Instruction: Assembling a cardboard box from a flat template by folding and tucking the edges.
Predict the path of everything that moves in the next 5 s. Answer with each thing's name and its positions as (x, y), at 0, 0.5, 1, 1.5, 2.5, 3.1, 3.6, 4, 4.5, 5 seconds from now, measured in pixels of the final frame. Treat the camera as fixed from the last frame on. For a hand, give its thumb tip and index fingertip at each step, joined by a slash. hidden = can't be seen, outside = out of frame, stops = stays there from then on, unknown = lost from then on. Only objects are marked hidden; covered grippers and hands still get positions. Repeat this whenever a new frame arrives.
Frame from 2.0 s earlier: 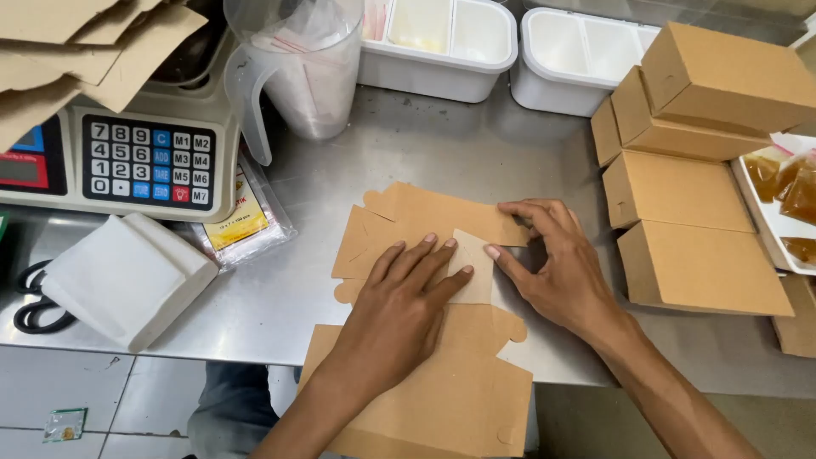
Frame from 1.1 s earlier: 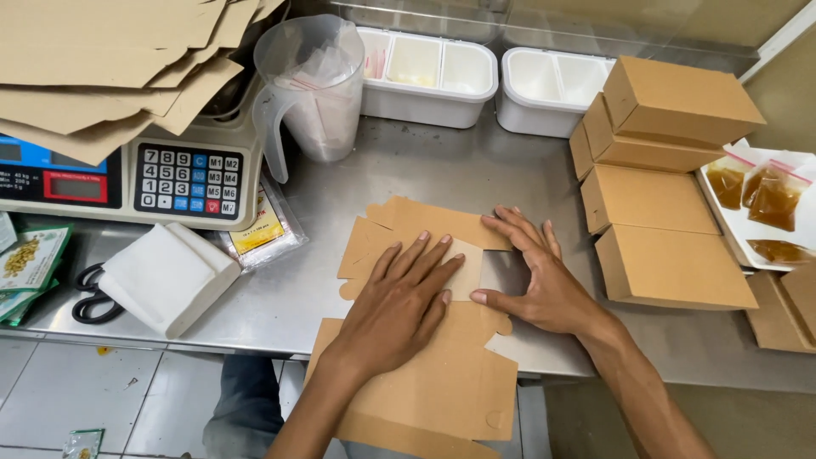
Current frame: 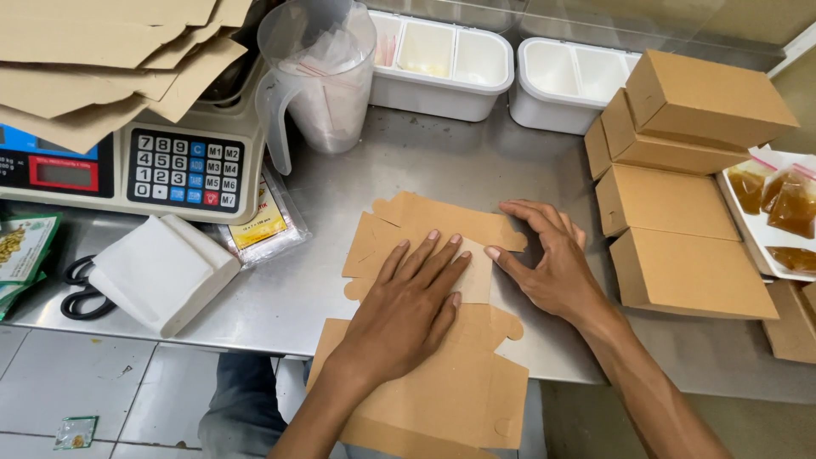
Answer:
flat brown cardboard box template: (428, 321) (432, 329) (424, 336) (455, 345) (445, 328) (445, 317) (444, 320) stops
left hand: (458, 299)/(469, 256) (445, 284)/(454, 246) (383, 277)/(354, 246) (430, 321)/(424, 279) (395, 301)/(393, 203) (394, 264)/(389, 199) (391, 245)/(387, 202) (393, 283)/(390, 195) (404, 310)/(396, 203) (394, 284)/(386, 189)
right hand: (489, 252)/(496, 211) (491, 252)/(495, 216) (499, 253)/(477, 250) (465, 253)/(461, 254) (425, 281)/(420, 203) (421, 277)/(417, 201) (420, 278)/(417, 200) (425, 277)/(422, 200) stops

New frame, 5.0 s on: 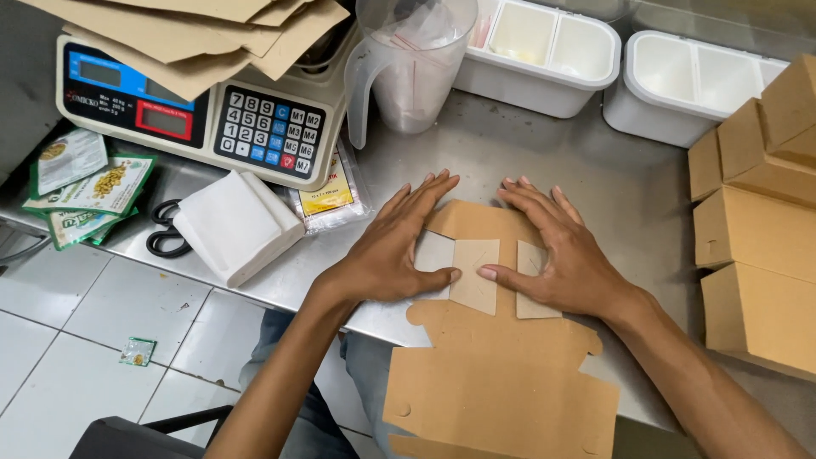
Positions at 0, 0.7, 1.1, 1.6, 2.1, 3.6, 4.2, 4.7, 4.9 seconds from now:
flat brown cardboard box template: (501, 331) (499, 328) (499, 328) (501, 332) (501, 333) (495, 330) (586, 165) (485, 279) (497, 278)
left hand: (453, 279)/(461, 179) (456, 246)/(450, 175) (459, 238)/(447, 177) (463, 286)/(458, 181) (461, 298)/(460, 184) (465, 291)/(465, 262) (437, 133)/(459, 133) (465, 378)/(473, 387) (496, 388)/(506, 394)
right hand: (486, 277)/(496, 197) (483, 277)/(497, 192) (484, 278)/(495, 193) (486, 276)/(499, 193) (488, 276)/(499, 199) (595, 284)/(585, 250) outside (607, 289)/(622, 237) (620, 307)/(636, 263)

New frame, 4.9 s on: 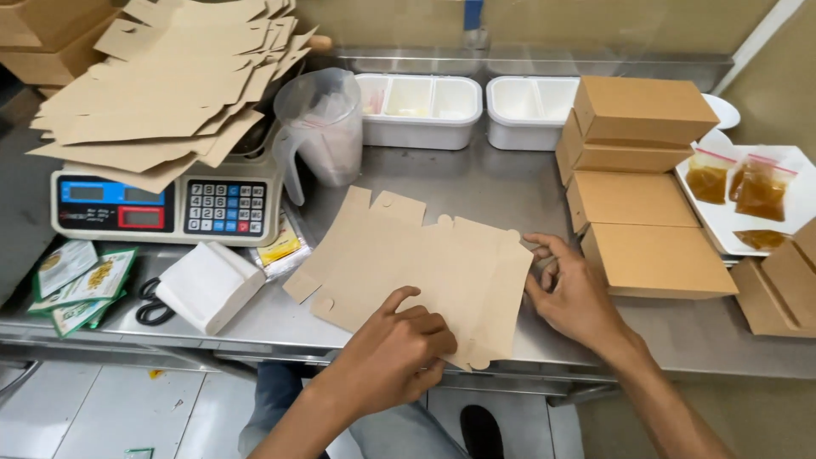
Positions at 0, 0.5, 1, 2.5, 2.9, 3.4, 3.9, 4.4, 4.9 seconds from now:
flat brown cardboard box template: (418, 274) (401, 271) (389, 266) stops
left hand: (431, 357)/(438, 360) (467, 374)/(470, 307) (467, 317)/(483, 259) (444, 325)/(467, 235) (442, 324)/(470, 235) (446, 316)/(466, 237) stops
right hand: (520, 275)/(525, 239) (496, 300)/(519, 231) (478, 308)/(497, 236) (478, 250)/(491, 211) (480, 242)/(492, 209) (464, 295)/(476, 214) (459, 320)/(470, 219) (468, 288)/(477, 211) (473, 265)/(482, 208)

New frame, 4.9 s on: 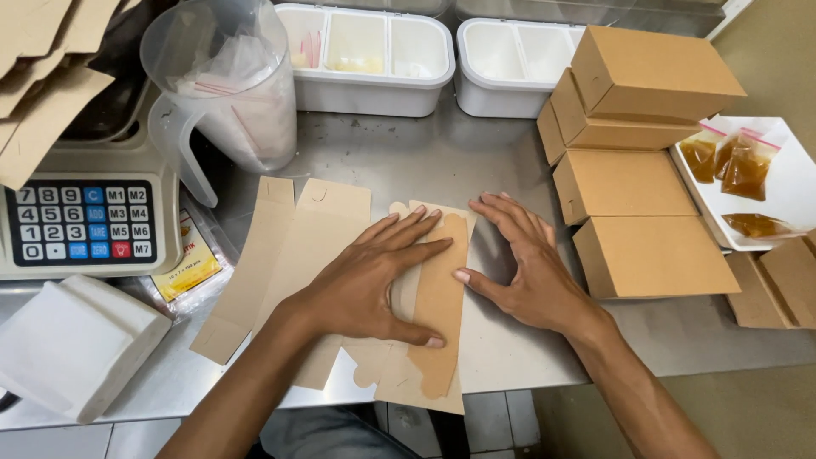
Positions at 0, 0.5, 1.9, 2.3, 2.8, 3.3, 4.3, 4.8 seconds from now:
left hand: (439, 356)/(450, 246) (438, 357)/(450, 245) (435, 324)/(447, 246) (434, 324)/(448, 246) (435, 322)/(449, 244) (432, 322)/(442, 231) (439, 308)/(429, 218) (449, 312)/(438, 227)
right hand: (459, 279)/(467, 204) (465, 249)/(476, 197) (459, 346)/(471, 251) (458, 316)/(473, 232) (464, 272)/(479, 201) (465, 247)/(482, 184) (475, 298)/(437, 270) (493, 311)/(477, 288)

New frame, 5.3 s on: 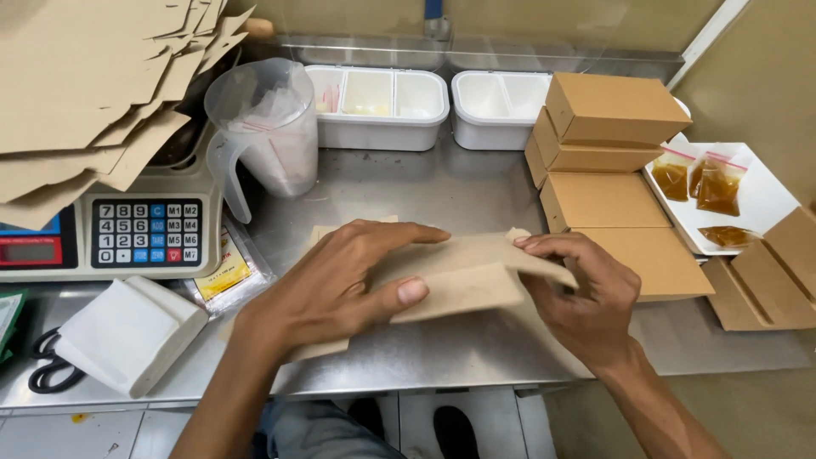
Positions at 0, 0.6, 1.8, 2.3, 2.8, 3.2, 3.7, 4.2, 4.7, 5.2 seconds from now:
flat brown cardboard box template: (414, 280) (393, 325) (386, 313) (375, 312) (370, 308) (370, 306) (369, 307) (371, 309) stops
left hand: (422, 286)/(447, 242) (383, 267)/(388, 232) (480, 344)/(468, 260) (453, 357)/(460, 286) (450, 353)/(455, 283) (450, 352)/(454, 281) (450, 352)/(456, 281) (457, 372)/(458, 286) stops
right hand: (509, 253)/(528, 253) (501, 298)/(503, 284) (487, 328)/(478, 290) (483, 360)/(491, 272) (470, 334)/(488, 248) (470, 331)/(483, 248) (475, 277)/(490, 233) (475, 276)/(483, 241) (477, 359)/(483, 276) (477, 328)/(486, 255)

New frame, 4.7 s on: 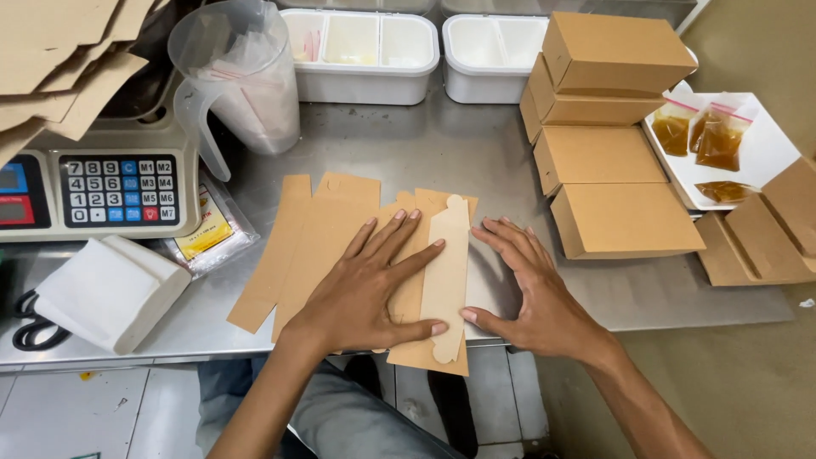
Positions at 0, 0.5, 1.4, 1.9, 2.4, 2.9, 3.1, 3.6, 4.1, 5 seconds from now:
right hand: (463, 314)/(471, 232) (464, 284)/(475, 211) (467, 228)/(480, 186) (464, 290)/(477, 207) (462, 299)/(479, 215) (465, 262)/(476, 199) (467, 242)/(477, 188) (469, 227)/(477, 184) (463, 302)/(477, 215) (466, 252)/(479, 191)

